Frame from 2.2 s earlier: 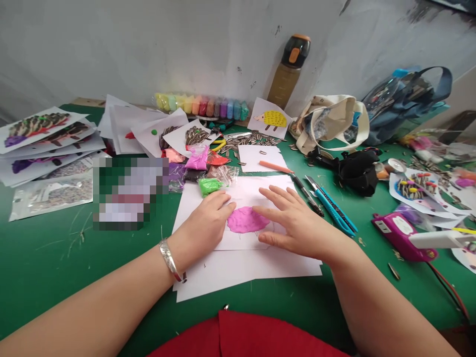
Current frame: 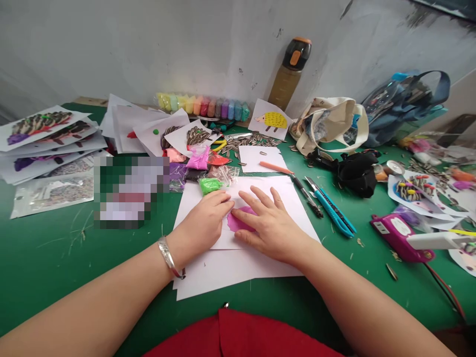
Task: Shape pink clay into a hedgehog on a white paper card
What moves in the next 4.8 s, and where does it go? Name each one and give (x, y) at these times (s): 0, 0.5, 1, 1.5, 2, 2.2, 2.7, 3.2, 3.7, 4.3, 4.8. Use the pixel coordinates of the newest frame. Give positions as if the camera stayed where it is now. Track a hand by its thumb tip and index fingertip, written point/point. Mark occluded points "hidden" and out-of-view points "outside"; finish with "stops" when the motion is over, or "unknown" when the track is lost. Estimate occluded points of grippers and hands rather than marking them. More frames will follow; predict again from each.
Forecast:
plastic bag of peach clay: (174, 155) (174, 155) (174, 155) (174, 155) (174, 155) (174, 155) (174, 155) (174, 155) (185, 152) (204, 149) (226, 191)
left hand: (220, 210)/(236, 206) (218, 212)/(237, 206) (218, 211)/(237, 206) (213, 200)/(229, 198) (203, 187)/(216, 181) (204, 188)/(217, 185) (195, 182)/(206, 179) (204, 190)/(216, 190) (211, 203)/(226, 197) (211, 201)/(225, 198) (231, 205)/(232, 201)
right hand: (238, 233)/(233, 212) (249, 228)/(242, 207) (261, 230)/(250, 214) (263, 216)/(253, 198) (257, 212)/(249, 207) (256, 210)/(249, 209) (243, 175)/(241, 187) (222, 168)/(219, 177) (172, 157)/(167, 163) (200, 141)/(205, 140) (235, 191)/(238, 198)

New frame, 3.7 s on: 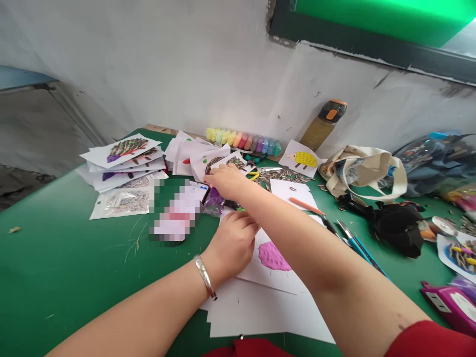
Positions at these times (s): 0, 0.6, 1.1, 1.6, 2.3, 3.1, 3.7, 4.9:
plastic bag of peach clay: (229, 180) (252, 181) (268, 223) (270, 229) (274, 236) (276, 247) (274, 249) (272, 237)
plastic bag of bright pink clay: (240, 189) (243, 194) (250, 191) stops
left hand: (251, 232)/(264, 228) (253, 230)/(265, 229) (276, 240)/(274, 235) (275, 238)/(269, 244) (280, 242)/(268, 255) (285, 245)/(282, 253) (285, 243)/(283, 265) (275, 240)/(277, 247)
right hand: (217, 181)/(211, 185) (254, 177)/(256, 176) (283, 228)/(280, 233) (275, 243)/(279, 247) (283, 237)/(281, 245) (281, 242)/(285, 248) (278, 244)/(287, 252) (292, 242)/(283, 239)

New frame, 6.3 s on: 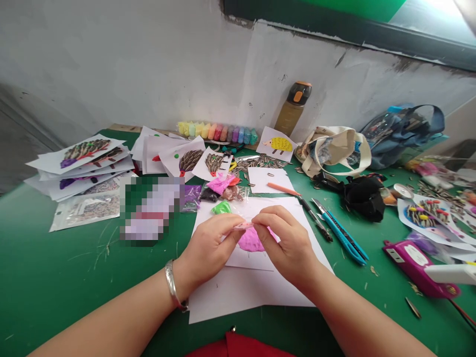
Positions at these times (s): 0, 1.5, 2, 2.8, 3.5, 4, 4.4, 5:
plastic bag of peach clay: (244, 222) (217, 206) (215, 206) stops
sunflower seed: hidden hidden hidden (258, 220) (255, 225) (257, 223) (255, 224) (249, 226)
left hand: (246, 228)/(252, 229) (224, 200)/(217, 184) (224, 210)/(234, 196) (234, 228)/(240, 229) stops
right hand: (260, 225)/(251, 226) (284, 198)/(280, 202) (251, 184)/(248, 189) (265, 218)/(257, 220) (264, 224)/(254, 228) (265, 222)/(257, 226) (263, 221)/(255, 227) (258, 222)/(248, 228)

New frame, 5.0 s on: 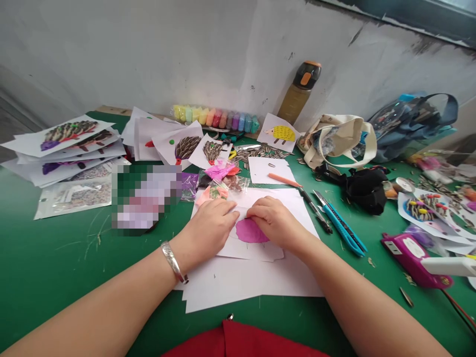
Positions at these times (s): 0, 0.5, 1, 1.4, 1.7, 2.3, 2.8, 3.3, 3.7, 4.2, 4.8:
sunflower seed: (248, 217) hidden hidden hidden (265, 214) (259, 214) (260, 214) (259, 216) (258, 217) (265, 213) (268, 215)
right hand: (256, 213)/(246, 219) (249, 214)/(238, 221) (246, 215)/(236, 223) (247, 215)/(237, 222) (275, 213)/(266, 216) (267, 213)/(258, 218) (267, 213)/(258, 218) (266, 215)/(258, 219) (265, 215)/(257, 219) (273, 213)/(264, 217) (275, 216)/(267, 219)

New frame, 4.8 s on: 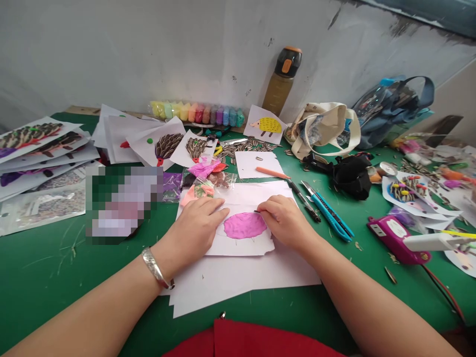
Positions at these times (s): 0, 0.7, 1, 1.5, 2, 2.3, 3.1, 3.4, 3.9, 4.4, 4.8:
sunflower seed: (257, 210) (259, 212) (260, 213) (262, 217) (262, 219) (264, 219) (268, 220) (268, 228) (267, 227) (264, 228) (262, 229)
right hand: (263, 211)/(256, 214) (267, 213)/(260, 217) (267, 214)/(260, 218) (269, 218)/(261, 220) (270, 221)/(262, 221) (271, 222)/(263, 223) (275, 218)/(272, 226) (276, 222)/(269, 231) (272, 221)/(265, 228) (270, 221)/(264, 229) (270, 224)/(262, 232)

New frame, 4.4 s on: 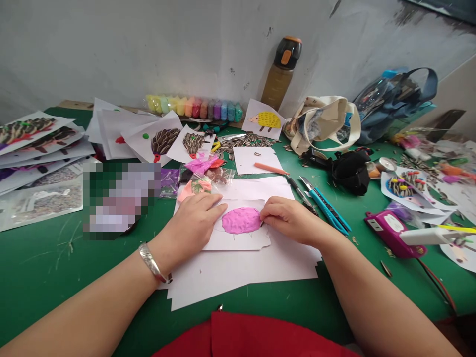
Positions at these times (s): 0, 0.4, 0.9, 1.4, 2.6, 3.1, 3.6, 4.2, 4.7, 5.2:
sunflower seed: (262, 223) (260, 225) (259, 230) (255, 226) (245, 229) (240, 231) (236, 231) (257, 208) (248, 220) (256, 199)
right hand: (268, 217)/(261, 224) (268, 220)/(259, 227) (266, 224)/(257, 231) (262, 222)/(256, 229) (252, 226)/(248, 233) (249, 228)/(244, 235) (245, 227)/(241, 236) (262, 208)/(256, 215) (257, 218)/(253, 227) (264, 200)/(259, 203)

